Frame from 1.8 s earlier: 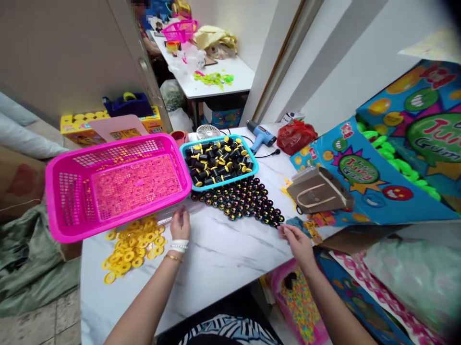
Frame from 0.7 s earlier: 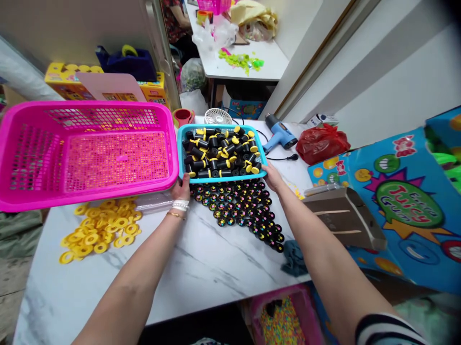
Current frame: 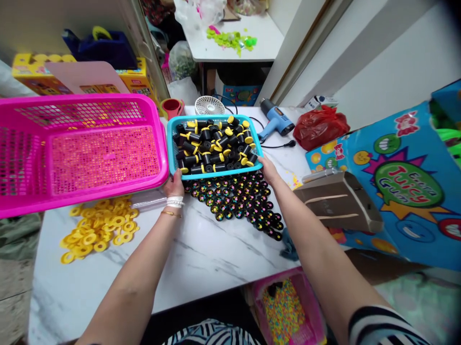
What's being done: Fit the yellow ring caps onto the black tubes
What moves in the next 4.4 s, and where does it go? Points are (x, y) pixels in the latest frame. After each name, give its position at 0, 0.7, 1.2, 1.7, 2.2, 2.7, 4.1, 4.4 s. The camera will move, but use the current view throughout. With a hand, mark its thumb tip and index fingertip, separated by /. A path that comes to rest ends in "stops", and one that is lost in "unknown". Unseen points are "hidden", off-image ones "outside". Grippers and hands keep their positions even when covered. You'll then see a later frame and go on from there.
blue basket of capped tubes: (215, 147) (215, 152) (216, 156) (216, 159) (217, 158) (220, 162) stops
black tube: hidden hidden hidden hidden (198, 218) (198, 218) (195, 235) (196, 241)
left hand: (177, 170)/(180, 171) (179, 176)/(182, 185) (180, 183)/(181, 195) (180, 187)/(181, 198) (196, 226)/(178, 213) (194, 230)/(184, 217) (186, 246)/(186, 230) (195, 255)/(195, 234)
right hand: (258, 157)/(254, 153) (259, 162)/(255, 158) (261, 167)/(256, 164) (262, 171)/(257, 166) (262, 171)/(258, 170) unknown

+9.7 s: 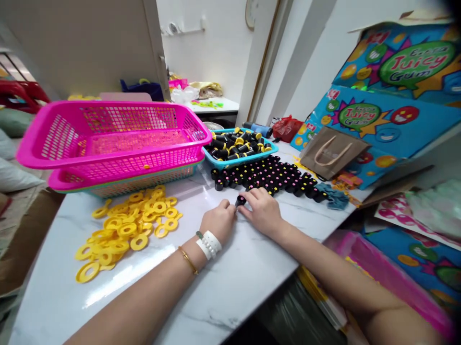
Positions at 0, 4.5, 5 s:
black tube: (241, 201) (366, 272) (363, 294)
left hand: (235, 213)/(233, 214) (253, 239)/(258, 223) (256, 239)/(263, 223)
right hand: (241, 205)/(240, 195) (354, 272)/(356, 263) (358, 287)/(358, 283)

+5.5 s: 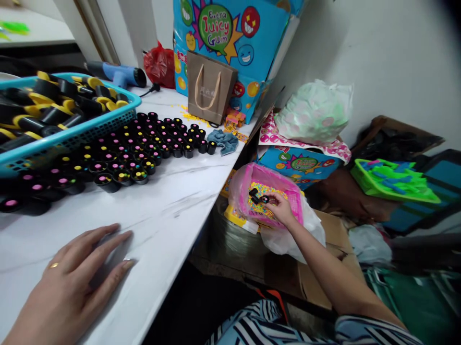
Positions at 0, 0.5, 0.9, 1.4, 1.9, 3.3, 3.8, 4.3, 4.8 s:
black tube: (266, 199) (213, 197) (99, 230) (90, 216) hidden hidden hidden hidden hidden
left hand: (126, 263)/(132, 233) (116, 275)/(121, 248) (111, 275)/(119, 249) (112, 265)/(108, 235) (74, 262)/(74, 240) (92, 184)/(69, 161) (81, 179)/(78, 160) outside outside
right hand: (262, 203)/(265, 196) (215, 205)/(218, 190) (118, 232)/(115, 224) (109, 228)/(101, 227) (109, 222)/(102, 219) (74, 191)/(75, 161) (68, 193)/(65, 167) (137, 173)/(132, 170) (156, 189)/(162, 179)

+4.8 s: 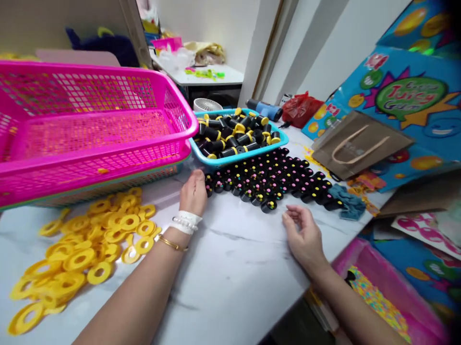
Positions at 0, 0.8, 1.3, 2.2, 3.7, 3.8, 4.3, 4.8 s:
blue basket of capped tubes: (236, 135) (238, 136) (235, 137) (235, 138) (240, 139) (241, 139) (243, 142) (243, 142)
black tube: hidden hidden hidden hidden (240, 219) (240, 219) (239, 221) (258, 240)
left hand: (198, 171)/(204, 172) (210, 155)/(223, 171) (217, 153)/(232, 171) (230, 159)/(236, 176) (200, 147)/(218, 171) (206, 147)/(220, 171) (208, 230)/(205, 208) (197, 216)/(205, 214)
right hand: (285, 216)/(288, 207) (282, 208)/(284, 200) (284, 201)/(289, 195) (273, 201)/(272, 196) (208, 283)/(212, 270) (209, 273)/(214, 263) (244, 221)/(235, 216) (263, 249)/(262, 231)

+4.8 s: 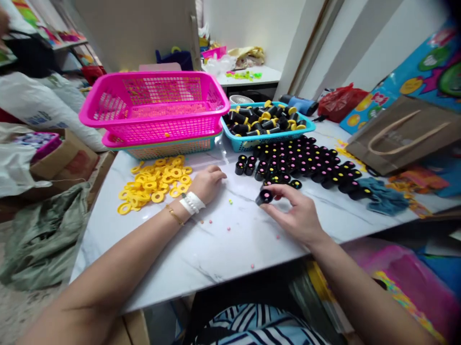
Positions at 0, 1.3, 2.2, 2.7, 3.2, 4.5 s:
black tube: (264, 196) (296, 213) (299, 214) (303, 220) (272, 314) (252, 231)
left hand: (219, 176)/(226, 178) (232, 312)/(235, 313) (237, 323)/(238, 318) (226, 299)/(227, 297) (239, 324)/(239, 319) unknown
right hand: (268, 203)/(269, 190) (295, 218)/(301, 206) (296, 220)/(304, 207) (298, 227)/(306, 215) (275, 329)/(269, 308) (213, 341)/outside

